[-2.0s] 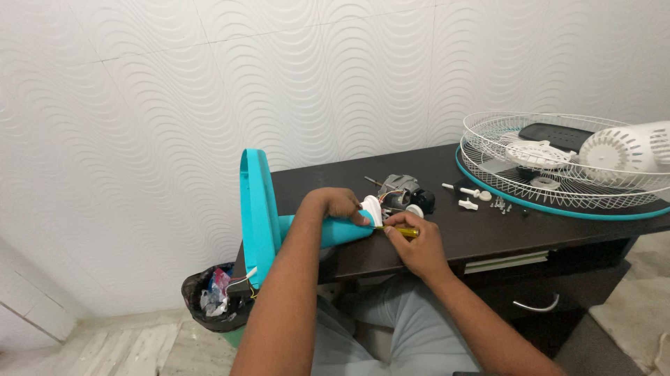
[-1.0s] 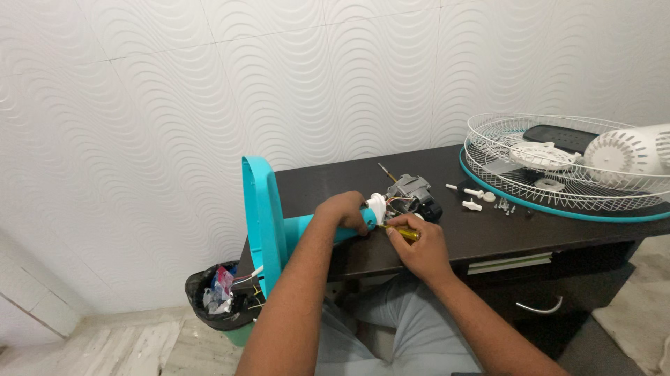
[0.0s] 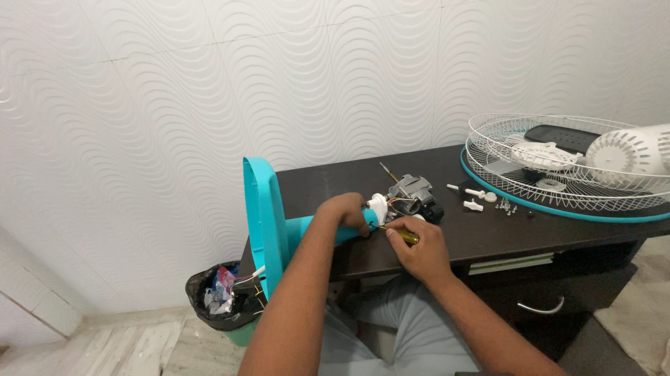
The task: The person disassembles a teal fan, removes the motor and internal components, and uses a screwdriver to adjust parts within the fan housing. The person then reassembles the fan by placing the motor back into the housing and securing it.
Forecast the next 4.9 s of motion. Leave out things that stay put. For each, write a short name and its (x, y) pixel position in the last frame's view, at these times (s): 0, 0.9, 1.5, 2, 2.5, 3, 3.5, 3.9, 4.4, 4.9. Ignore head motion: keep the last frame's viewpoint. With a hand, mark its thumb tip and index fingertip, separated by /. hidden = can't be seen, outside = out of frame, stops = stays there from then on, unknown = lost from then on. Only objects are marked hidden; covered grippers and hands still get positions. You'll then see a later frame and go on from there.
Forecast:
left hand: (364, 237)/(360, 217) (363, 237)/(362, 216) (363, 237)/(362, 216) (364, 237)/(356, 218) (375, 224)/(361, 215) (377, 200)/(350, 201) (364, 197)/(350, 204) (363, 206)/(349, 205) (357, 209)/(348, 209) (358, 203)/(344, 205)

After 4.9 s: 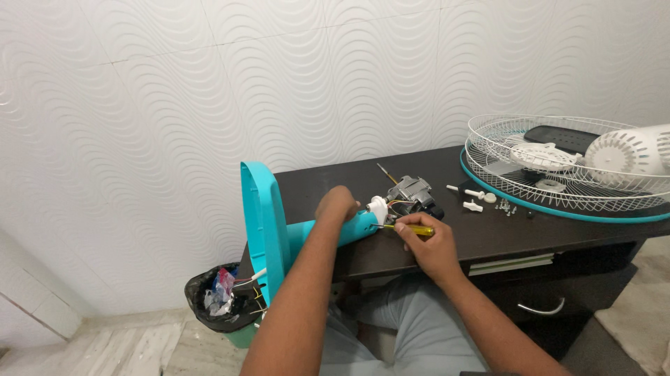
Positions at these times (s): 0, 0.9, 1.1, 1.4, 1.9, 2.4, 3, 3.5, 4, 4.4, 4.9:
yellow screwdriver: (411, 229) (392, 229) (392, 230) (388, 228) (384, 227) (384, 228) (387, 225) (467, 238) (502, 215) (503, 215) (396, 212)
left hand: (358, 204)/(344, 205) (361, 203)/(349, 204) (361, 201)/(349, 205) (362, 204)/(349, 207) (365, 203)/(352, 205) (365, 203)/(353, 205) (365, 204)/(354, 205) (365, 207)/(361, 207) (367, 204)/(364, 204) stops
right hand: (399, 227)/(399, 228) (379, 236)/(388, 232) (372, 237)/(387, 225) (370, 229)/(385, 226) (372, 230)/(383, 230) (368, 232)/(385, 234) (378, 232)/(388, 231) (454, 236)/(464, 236) (489, 222)/(506, 219) (487, 211)/(498, 217) (382, 213)/(384, 202)

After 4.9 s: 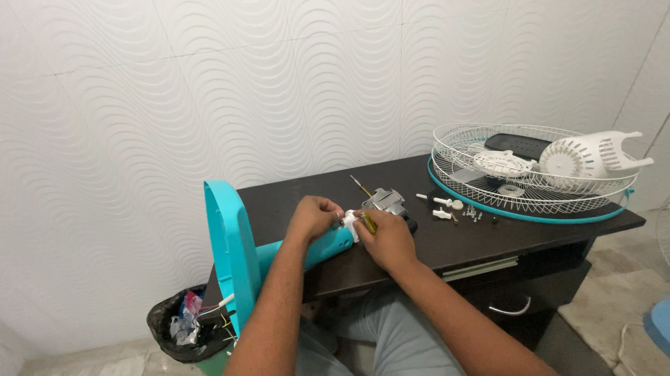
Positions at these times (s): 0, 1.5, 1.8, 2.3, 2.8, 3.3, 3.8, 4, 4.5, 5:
teal fan base with stand: (251, 259) (250, 262) (252, 259) (251, 258) (246, 252) (244, 246) (239, 242) (239, 242) (237, 241) (243, 232)
yellow screwdriver: (367, 222) (471, 217) (474, 223) (469, 222) (468, 223) (452, 226) (446, 230) (445, 230) (443, 233) (437, 233)
left hand: (342, 214)/(339, 214) (347, 253)/(337, 222) (345, 252)/(337, 224) (344, 250)/(337, 225) (340, 247)/(335, 222) (347, 245)/(332, 219) (341, 248)/(327, 223) (340, 249)/(326, 225) (341, 234)/(330, 224) (342, 218)/(331, 218)
right hand: (354, 224)/(356, 213) (457, 225)/(472, 221) (460, 230)/(468, 228) (461, 228)/(468, 226) (460, 228)/(465, 224) (452, 231)/(456, 230) (446, 237)/(452, 229) (445, 236)/(452, 230) (443, 237)/(448, 232) (441, 241)/(441, 226)

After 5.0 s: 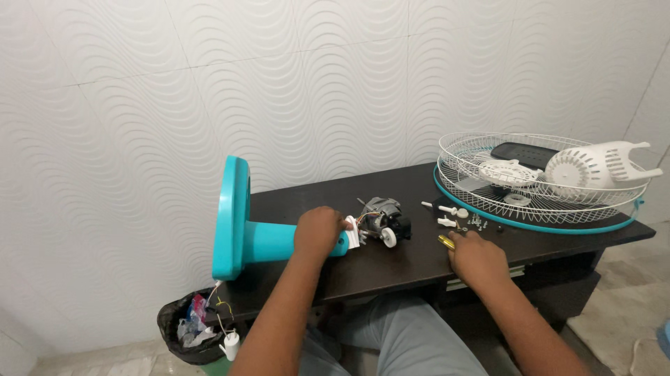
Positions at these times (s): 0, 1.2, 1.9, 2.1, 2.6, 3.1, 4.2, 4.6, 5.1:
teal fan base with stand: (254, 237) (260, 230) (268, 227) (268, 225) (269, 225) (296, 200) stops
yellow screwdriver: (446, 242) (418, 258) (412, 235) (412, 233) (413, 232) (416, 228) (426, 219) (443, 219) (429, 223)
left hand: (351, 225)/(341, 225) (357, 230)/(338, 237) (368, 240)/(342, 246) (365, 229)/(341, 233) (307, 231)/(246, 231) (315, 223)/(281, 208) (313, 224)/(279, 213) (311, 222)/(276, 210) (322, 224)/(297, 206)
right hand: (451, 250)/(450, 235) (416, 263)/(419, 247) (399, 243)/(392, 246) (400, 239)/(392, 244) (402, 239)/(394, 244) (409, 232)/(399, 240) (440, 217)/(424, 213) (446, 212)/(438, 200) (415, 223)/(415, 206)

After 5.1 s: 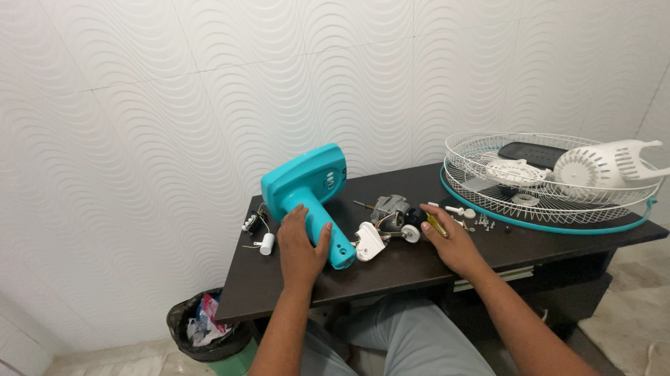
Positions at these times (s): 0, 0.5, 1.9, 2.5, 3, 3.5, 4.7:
yellow screwdriver: (437, 225) (450, 237) (458, 233) (451, 234) (448, 234) (429, 240) (435, 233)
metal fan motor with white bracket: (396, 215) (396, 227) stops
left hand: (329, 227)/(304, 209) (342, 233)/(340, 221) (413, 257)/(382, 211) (408, 249)/(382, 213) (411, 251)/(375, 213) (402, 240)/(372, 213) (409, 255)/(378, 210)
right hand: (423, 225)/(422, 207) (425, 228)/(417, 227) (436, 223)/(427, 229) (434, 222)/(419, 221) (430, 225)/(428, 221) (425, 244)/(419, 223) (423, 239)/(423, 223)

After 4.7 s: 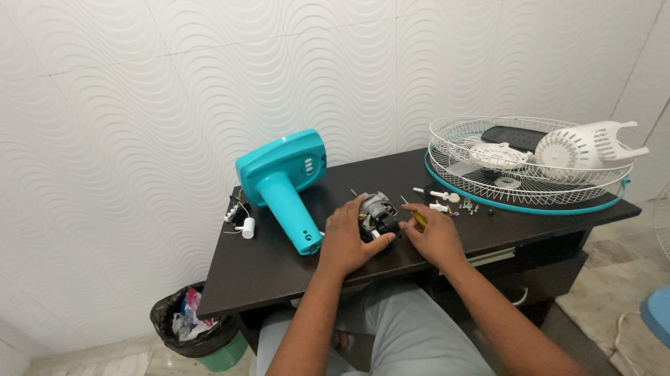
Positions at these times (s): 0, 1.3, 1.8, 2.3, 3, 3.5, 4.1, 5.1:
yellow screwdriver: (417, 216) (404, 239) (405, 239) (404, 238) (404, 239) (398, 236) (397, 231) (417, 264)
left hand: (391, 238)/(360, 195) (399, 257)/(366, 197) (397, 253)/(369, 197) (396, 253)/(368, 197) (397, 253)/(368, 197) (397, 260)/(368, 198) (397, 259)/(368, 199) (392, 255)/(370, 200)
right hand: (405, 222)/(405, 207) (407, 233)/(408, 235) (411, 232)/(409, 236) (410, 232)/(409, 238) (410, 232)/(409, 237) (405, 236)/(407, 244) (400, 237)/(410, 234) (436, 269)/(421, 265)

